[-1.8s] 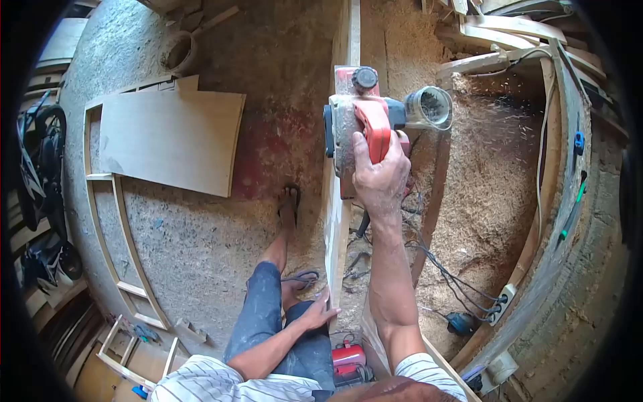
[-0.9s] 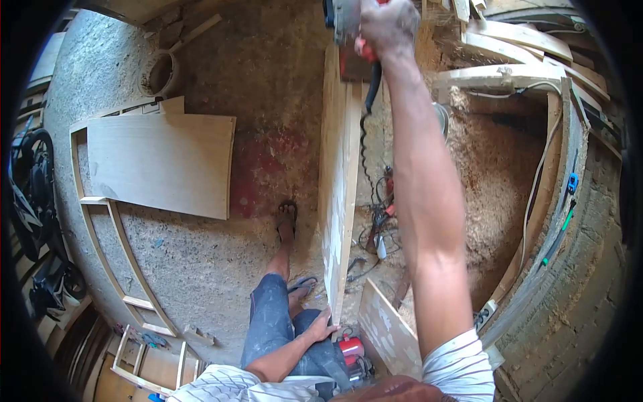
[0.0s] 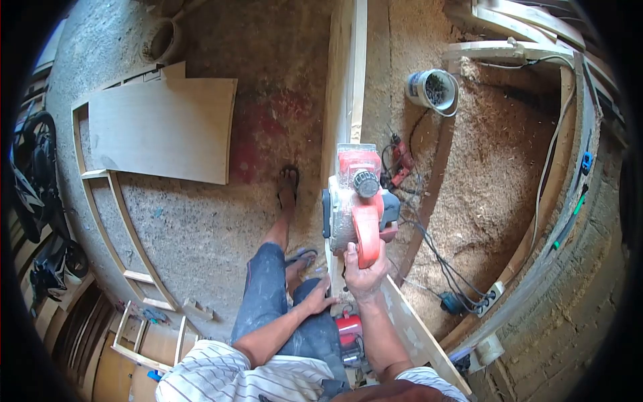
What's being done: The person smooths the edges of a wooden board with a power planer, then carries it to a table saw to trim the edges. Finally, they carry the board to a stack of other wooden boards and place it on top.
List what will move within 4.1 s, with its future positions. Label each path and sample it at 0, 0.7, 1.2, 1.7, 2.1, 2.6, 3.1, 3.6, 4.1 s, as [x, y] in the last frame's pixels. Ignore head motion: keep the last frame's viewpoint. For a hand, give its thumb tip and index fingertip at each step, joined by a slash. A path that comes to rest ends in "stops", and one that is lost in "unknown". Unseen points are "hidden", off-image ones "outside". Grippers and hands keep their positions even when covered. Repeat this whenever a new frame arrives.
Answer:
left hand: [338, 301]/[332, 274] [339, 300]/[331, 275] [337, 300]/[331, 276] [336, 299]/[328, 272] [328, 282]/[328, 269] [326, 278]/[329, 269] [327, 278]/[330, 269] [327, 279]/[329, 272] [330, 282]/[325, 261]
right hand: [350, 243]/[361, 243] [363, 18]/[378, 20] outside [361, 43]/[361, 28] [347, 265]/[360, 254] [333, 334]/[340, 332] [334, 333]/[342, 330] [343, 296]/[351, 292] [352, 239]/[367, 232]

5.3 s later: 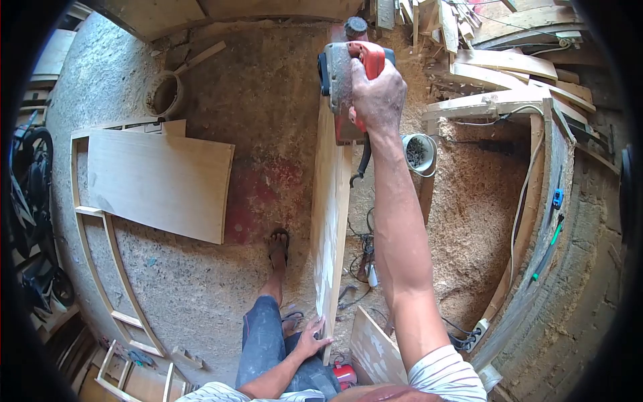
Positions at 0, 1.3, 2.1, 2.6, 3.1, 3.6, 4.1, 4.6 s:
left hand: [333, 341]/[323, 318] [323, 323]/[322, 313] [322, 321]/[326, 311] [340, 367]/[337, 341] outside/[389, 390] outside/[387, 392] outside/[385, 394] outside/[364, 370]
right hand: [357, 63]/[366, 58] [356, 293]/[365, 281] [339, 396]/[344, 394] outside/[351, 399] [339, 401]/[348, 394] [342, 399]/[352, 393] [340, 397]/[353, 391] [343, 394]/[352, 386]

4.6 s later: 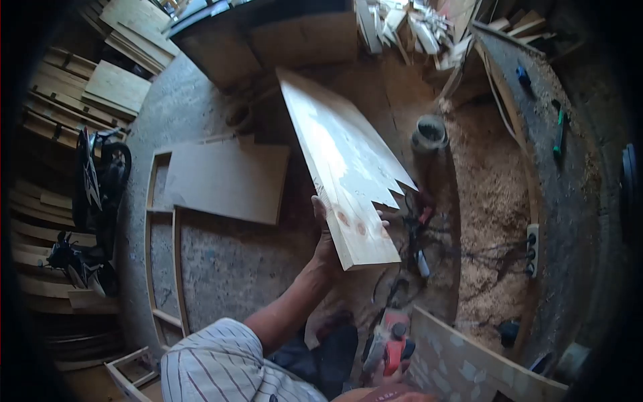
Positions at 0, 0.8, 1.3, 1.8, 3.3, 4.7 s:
left hand: [311, 199]/[365, 196] [372, 274]/[374, 275] [375, 264]/[390, 271] [386, 272]/[395, 273] [387, 306]/[376, 282] [382, 306]/[372, 287]
right hand: [379, 362]/[393, 357] [367, 364]/[378, 360] [381, 347]/[391, 343] [383, 290]/[393, 285] [354, 126]/[365, 127] [327, 29]/[331, 27]

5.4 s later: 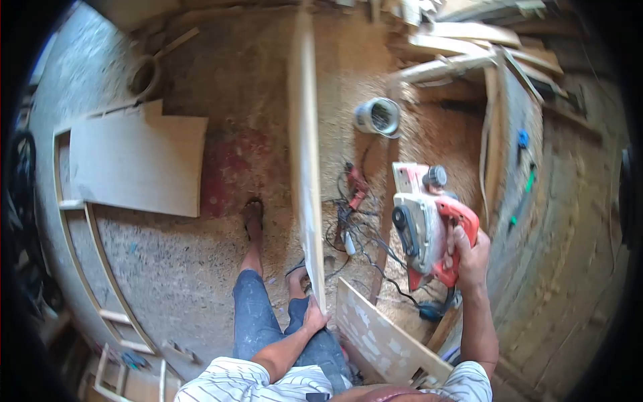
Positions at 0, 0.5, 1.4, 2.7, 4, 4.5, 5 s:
left hand: [331, 314]/[310, 294] [337, 337]/[335, 321] [312, 388]/[304, 347] unknown
right hand: [460, 222]/[452, 226] [522, 279]/[519, 279] [546, 294]/[578, 267] unknown

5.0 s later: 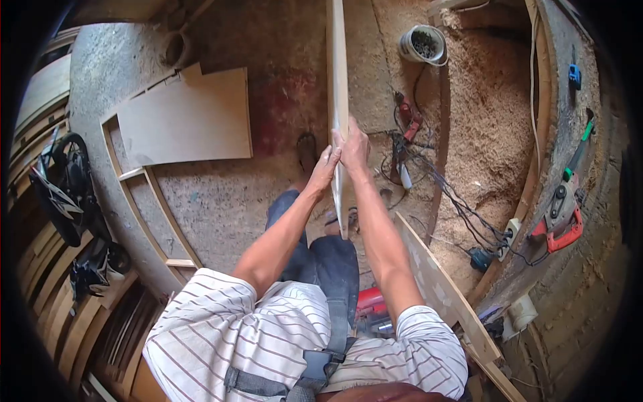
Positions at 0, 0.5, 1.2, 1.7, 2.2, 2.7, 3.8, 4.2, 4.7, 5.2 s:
left hand: [343, 152]/[334, 142] [348, 199]/[342, 176] [342, 196]/[354, 190] [353, 183]/[364, 192] [356, 185]/[370, 193] [370, 197]/[384, 195] [355, 187]/[368, 192] [369, 202]/[381, 206] [349, 218]/[347, 208] [343, 222]/[336, 211]
right hand: [336, 131]/[348, 120] [571, 233]/[582, 234] [491, 322]/[503, 310] [382, 287]/[387, 284] [372, 277]/[380, 273] [370, 258]/[379, 251] [367, 273]/[376, 268] [363, 251]/[373, 244] [387, 248]/[394, 243] [391, 282]/[396, 277]

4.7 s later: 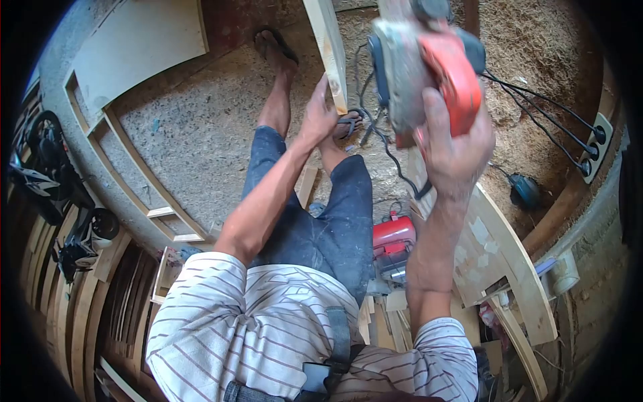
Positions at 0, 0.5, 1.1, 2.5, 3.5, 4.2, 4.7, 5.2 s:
left hand: [339, 92]/[335, 81] [301, 35]/[288, 24] unknown
right hand: [426, 95]/[440, 91] [422, 207]/[431, 198] [412, 204]/[431, 193] [420, 197]/[437, 189] [420, 194]/[440, 184] [420, 193]/[438, 184] [421, 193]/[436, 182] [430, 208]/[442, 192]

